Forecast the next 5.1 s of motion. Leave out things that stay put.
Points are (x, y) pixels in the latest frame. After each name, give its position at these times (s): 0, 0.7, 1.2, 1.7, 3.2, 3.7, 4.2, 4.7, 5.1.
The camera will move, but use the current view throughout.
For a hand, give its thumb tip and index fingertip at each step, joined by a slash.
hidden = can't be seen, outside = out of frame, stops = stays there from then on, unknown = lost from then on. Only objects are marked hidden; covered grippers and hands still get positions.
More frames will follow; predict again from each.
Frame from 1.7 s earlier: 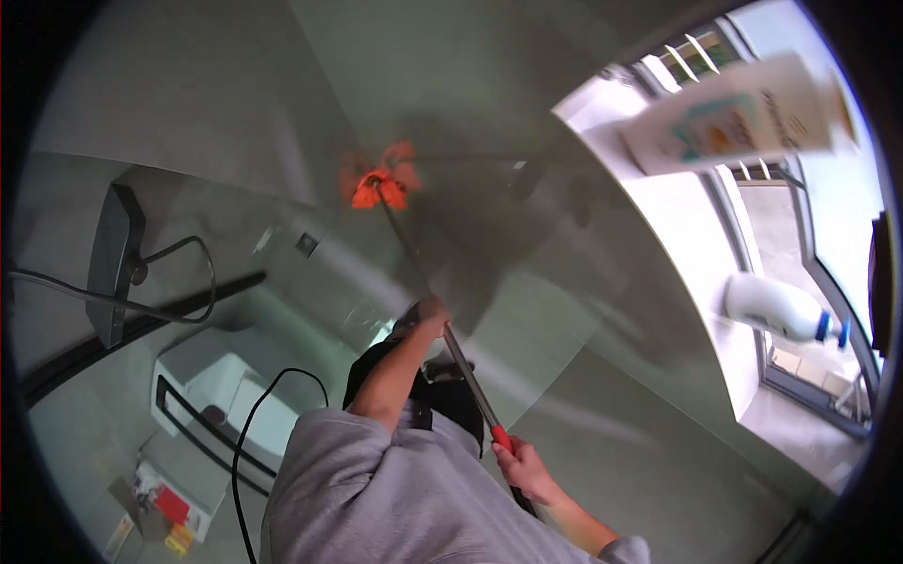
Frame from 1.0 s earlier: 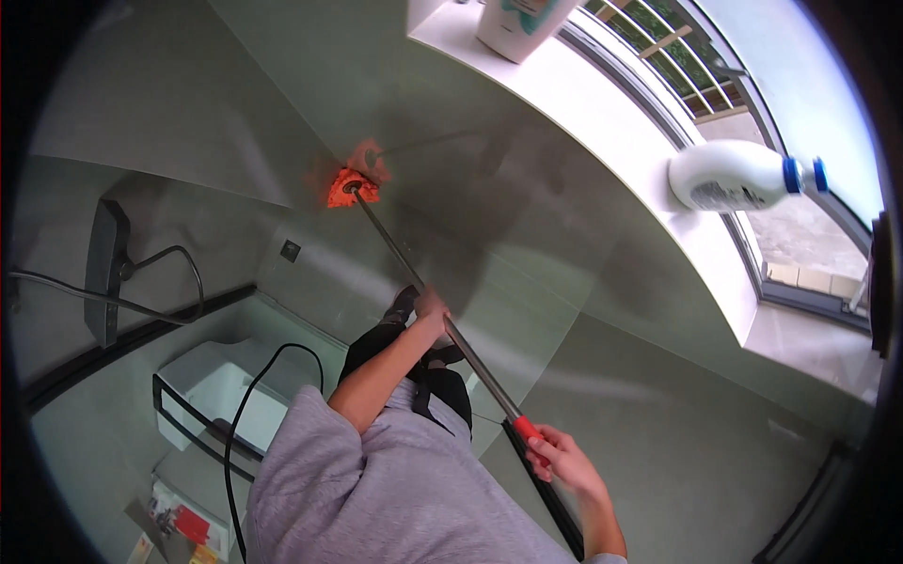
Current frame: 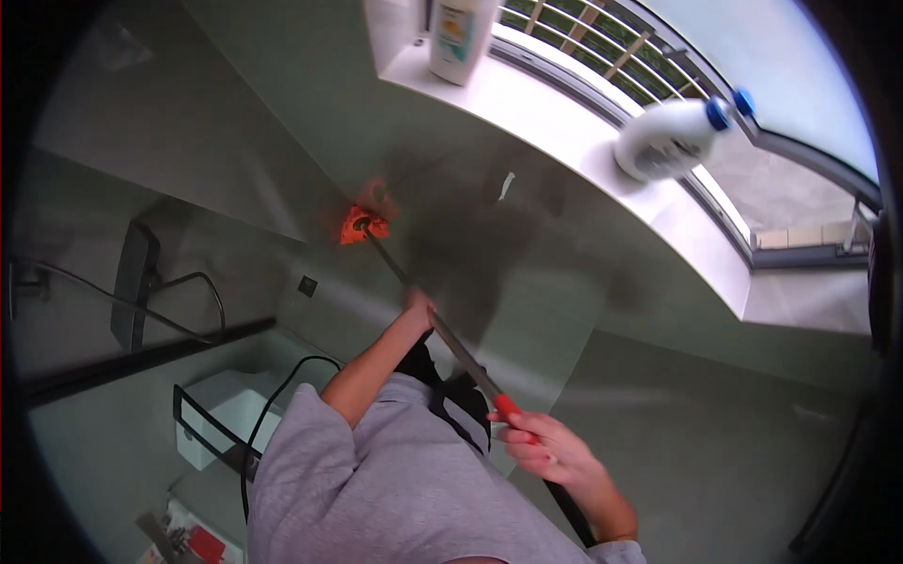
orange mop with metal pole and red grip: (409, 285) (458, 336) (431, 322) (404, 299) (503, 367) (626, 458) (637, 470) (590, 413) (600, 409)
left hand: (412, 282)/(422, 295) (473, 322)/(470, 338) (448, 326)/(457, 340) (410, 306)/(418, 320) (476, 342)/(480, 355) (594, 437)/(584, 443) (604, 476)/(598, 473) (563, 403)/(556, 414) (572, 393)/(564, 403)
right hand: (514, 415)/(495, 418) (620, 516)/(606, 500) (527, 453)/(522, 449) (487, 437)/(484, 431) (591, 499)/(582, 497) outside/(659, 563) outside (553, 511)/(543, 506) (579, 489)/(571, 492)

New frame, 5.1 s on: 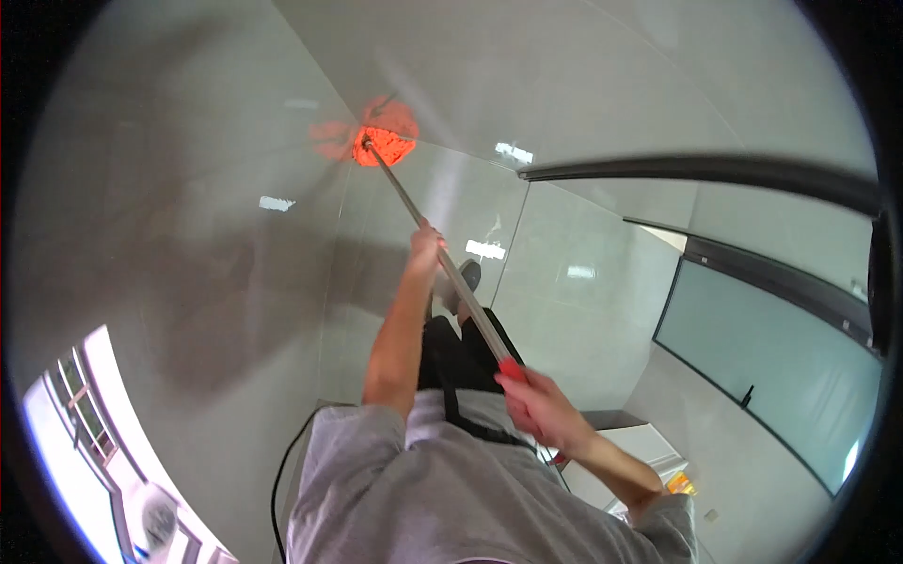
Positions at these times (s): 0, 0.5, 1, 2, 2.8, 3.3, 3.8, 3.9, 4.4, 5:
orange mop with metal pole and red grip: (422, 224) (609, 318) (706, 356) (663, 296) (671, 279) (692, 263) (663, 233) (662, 231) (646, 270) (746, 374)
left hand: (425, 216)/(439, 231) (544, 257)/(547, 271) (653, 318)/(654, 328) (624, 291)/(624, 293) (658, 306)/(646, 297) (685, 306)/(669, 304) (656, 294)/(647, 288) (656, 290)/(647, 283) (615, 303)/(608, 298) (588, 262)/(586, 287)
right hand: (509, 376)/(511, 385) (746, 478)/(720, 463) (781, 496)/(754, 501) (777, 475)/(748, 472) (755, 382)/(744, 375) (794, 378)/(769, 385) (750, 344)/(735, 358) (748, 336)/(734, 350) (691, 380)/(673, 387) (738, 454)/(724, 457)

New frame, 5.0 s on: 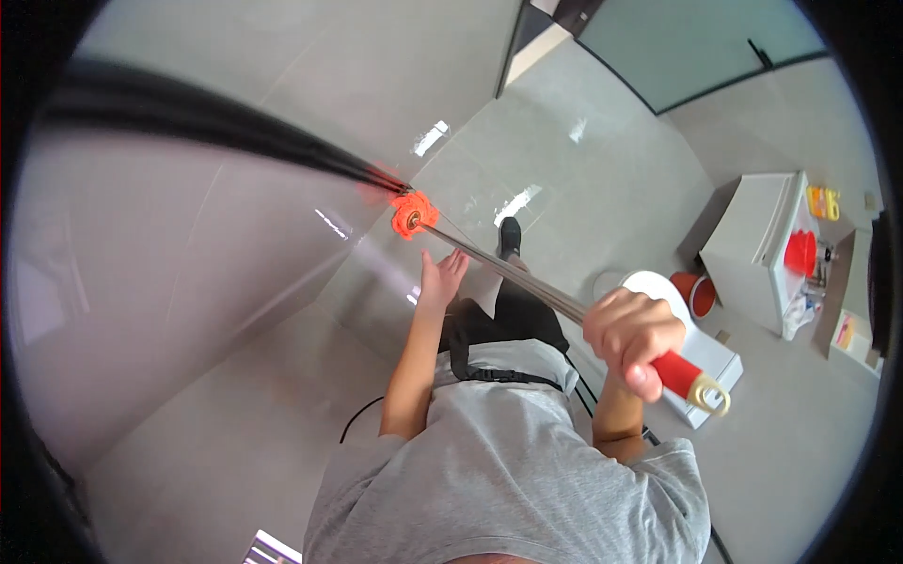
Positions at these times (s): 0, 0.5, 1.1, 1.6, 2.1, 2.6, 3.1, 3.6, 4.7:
orange mop with metal pole and red grip: (476, 254) (581, 191) (593, 124) (625, 92) (729, 100) (773, 73) (723, 54) (765, 79) (837, 152)
left hand: (423, 248)/(457, 251) (505, 202)/(508, 207) (528, 164)/(530, 165) (548, 126)/(557, 134) (662, 114)/(661, 123) (722, 113)/(718, 124) (684, 36)/(688, 49) (734, 48)/(730, 62) (844, 151)/(835, 153)
right hand: (629, 369)/(637, 363) (795, 216)/(783, 224) (815, 138)/(808, 153) (795, 88)/(794, 104) (836, 121)/(836, 134) (779, 84)/(781, 87) (692, 25)/(694, 23) (738, 45)/(753, 53) unknown

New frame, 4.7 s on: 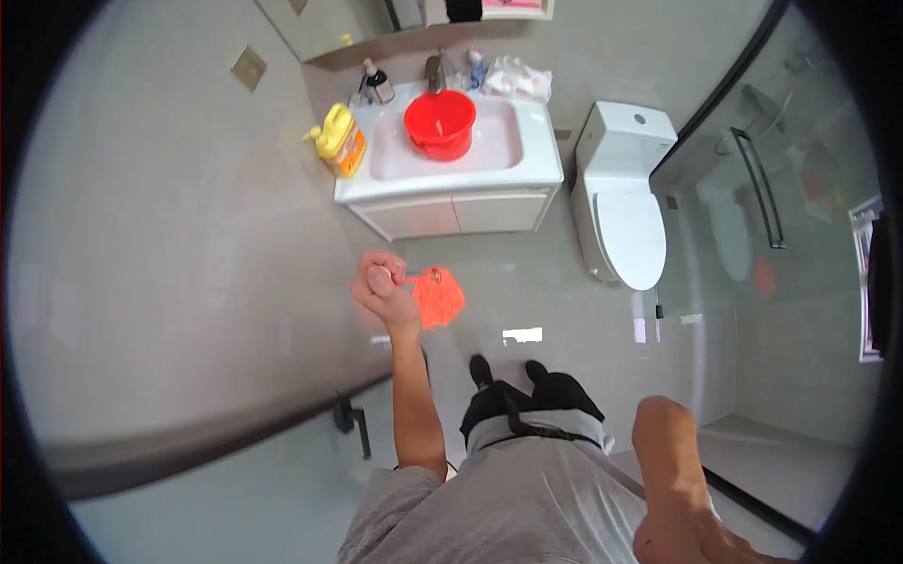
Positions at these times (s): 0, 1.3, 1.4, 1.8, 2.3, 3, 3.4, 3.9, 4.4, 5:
orange mop with metal pole and red grip: (415, 275) (454, 310) (463, 306) (569, 325) (594, 335) (480, 341) (559, 333) (670, 403) (662, 373) (475, 357)
left hand: (378, 259)/(405, 267) (455, 307)/(471, 315) (469, 298)/(492, 303) (576, 308)/(595, 326) (616, 306)/(626, 310) (477, 311)/(478, 313) (517, 311)/(521, 310) (630, 376)/(633, 379) (640, 375)/(638, 375) (468, 353)/(473, 354)
right hand: outside/(736, 544) (466, 372)/(495, 375) (485, 371)/(513, 376) (652, 330)/(663, 360) (534, 373)/(556, 386) (495, 433)/(535, 421) (664, 373)/(676, 386) (725, 468)/(724, 485) (638, 432)/(654, 440) (604, 366)/(588, 383)

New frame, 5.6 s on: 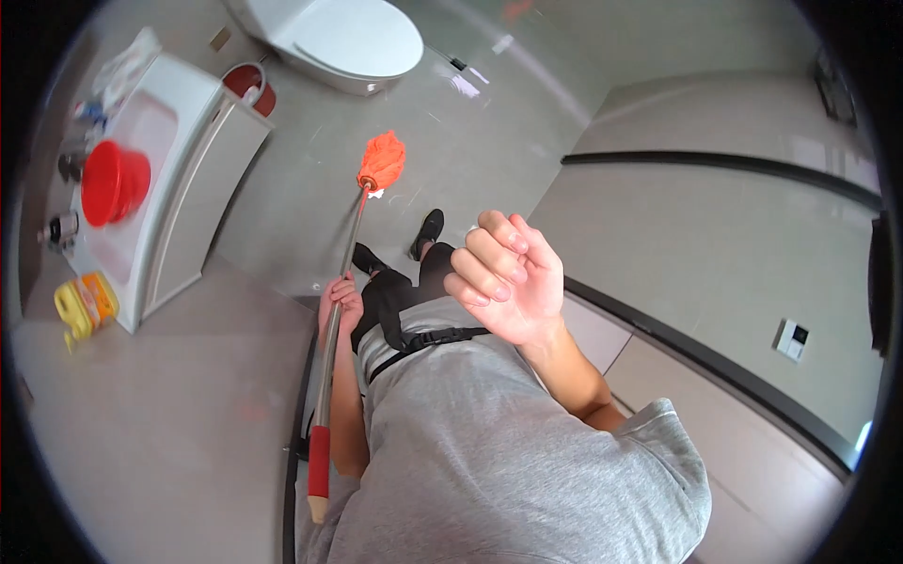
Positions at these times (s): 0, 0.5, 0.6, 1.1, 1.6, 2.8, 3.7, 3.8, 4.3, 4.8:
orange mop with metal pole and red grip: (347, 265) (409, 213) (421, 190) (449, 151) (451, 108) (602, 43) (656, 19) (650, 20) (617, 48) (628, 27)
left hand: (341, 275)/(347, 270) (401, 210)/(409, 208) (413, 183)/(421, 182) (452, 144)/(463, 144) (458, 102)/(465, 108) (602, 44)/(601, 39) (656, 15)/(655, 11) (649, 15)/(647, 12) (618, 46)/(618, 49) (626, 23)/(629, 28)
right hand: (520, 212)/(529, 252) (666, 208)/(658, 226) (676, 224)/(669, 236) (686, 273)/(683, 280) (702, 210)/(697, 213) (623, 187)/(625, 189) (636, 174)/(639, 176) (639, 171)/(640, 173) (655, 158)/(649, 158) (659, 129)/(655, 127)

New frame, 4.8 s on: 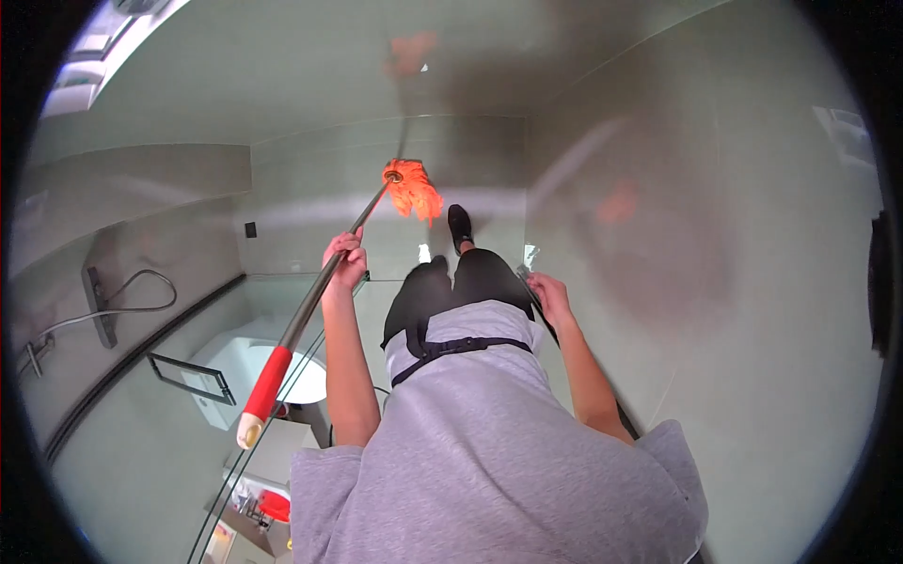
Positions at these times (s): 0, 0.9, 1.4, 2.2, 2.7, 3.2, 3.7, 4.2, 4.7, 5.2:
orange mop with metal pole and red grip: (351, 233) (372, 186) (387, 201) (391, 260) (380, 301) (395, 321) (473, 409) (479, 443) (469, 446) (466, 402)
left hand: (343, 234)/(356, 227) (364, 181)/(380, 179) (383, 195)/(397, 194) (394, 247)/(407, 247) (382, 297)/(388, 299) (399, 313)/(394, 321) (466, 418)/(472, 417) (483, 448)/(478, 450) (474, 458)/(472, 454) (460, 375)/(466, 379)
right hand: (537, 277)/(532, 276) (535, 266)/(532, 265) (539, 257)/(534, 256) (527, 324)/(525, 320) (503, 387)/(501, 381) (507, 447)/(503, 447) (520, 511)/(517, 508) outside/(482, 551) (451, 552)/(453, 556) (447, 504)/(450, 510)

